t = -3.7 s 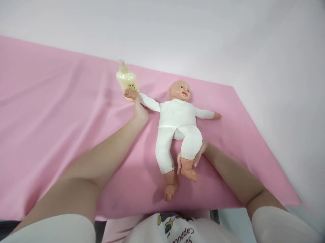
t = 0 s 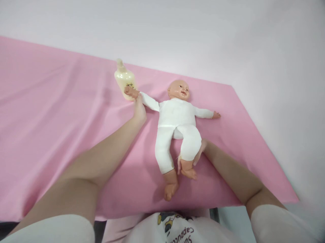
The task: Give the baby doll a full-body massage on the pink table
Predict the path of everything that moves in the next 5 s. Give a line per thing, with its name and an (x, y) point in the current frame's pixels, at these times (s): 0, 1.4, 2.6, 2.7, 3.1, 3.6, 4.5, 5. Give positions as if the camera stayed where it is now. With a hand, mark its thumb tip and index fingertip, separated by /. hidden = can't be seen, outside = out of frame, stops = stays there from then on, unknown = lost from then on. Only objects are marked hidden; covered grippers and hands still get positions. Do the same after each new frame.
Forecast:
right hand: (198, 164)/(187, 160) (201, 118)/(194, 130) (211, 131)/(195, 142) (207, 119)/(196, 130) (204, 117)/(194, 127) (206, 124)/(193, 134) unknown

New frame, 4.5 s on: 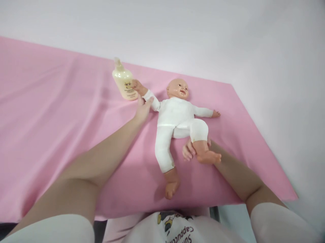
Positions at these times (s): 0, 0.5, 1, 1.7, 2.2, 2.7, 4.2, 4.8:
left hand: (154, 96)/(149, 95) (169, 113)/(171, 106) (151, 94)/(150, 94) (155, 98)/(148, 97) unknown

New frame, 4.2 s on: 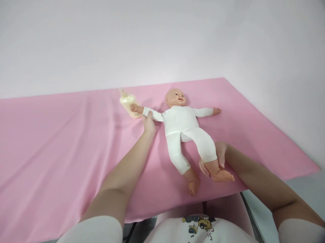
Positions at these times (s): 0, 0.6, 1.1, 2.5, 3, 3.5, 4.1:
left hand: (150, 109)/(149, 109) (166, 122)/(174, 116) (168, 120)/(172, 114) (162, 114)/(162, 109) (167, 118)/(173, 114) unknown
right hand: (228, 172)/(212, 176) (206, 133)/(200, 144) (201, 132)/(195, 140) (225, 143)/(212, 154) (202, 123)/(202, 135) (216, 145)/(207, 158) (212, 165)/(201, 167)

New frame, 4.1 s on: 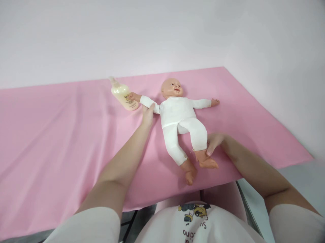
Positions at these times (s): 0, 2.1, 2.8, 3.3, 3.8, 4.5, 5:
left hand: (153, 102)/(150, 101) (175, 144)/(186, 148) (180, 181)/(190, 173) (164, 177)/(171, 190) (163, 165)/(167, 179) (172, 144)/(171, 162) (179, 177)/(189, 184)
right hand: (209, 157)/(198, 158) (193, 135)/(191, 131) (206, 105)/(202, 104) (204, 100)/(202, 98) (202, 96)/(204, 92) (183, 116)/(181, 109) (205, 97)/(214, 89)

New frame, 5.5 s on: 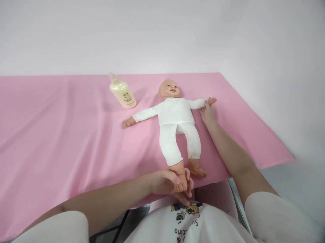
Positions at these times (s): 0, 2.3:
left hand: (180, 183)/(186, 180) (160, 154)/(164, 174)
right hand: (206, 101)/(208, 97) (201, 100)/(202, 94)

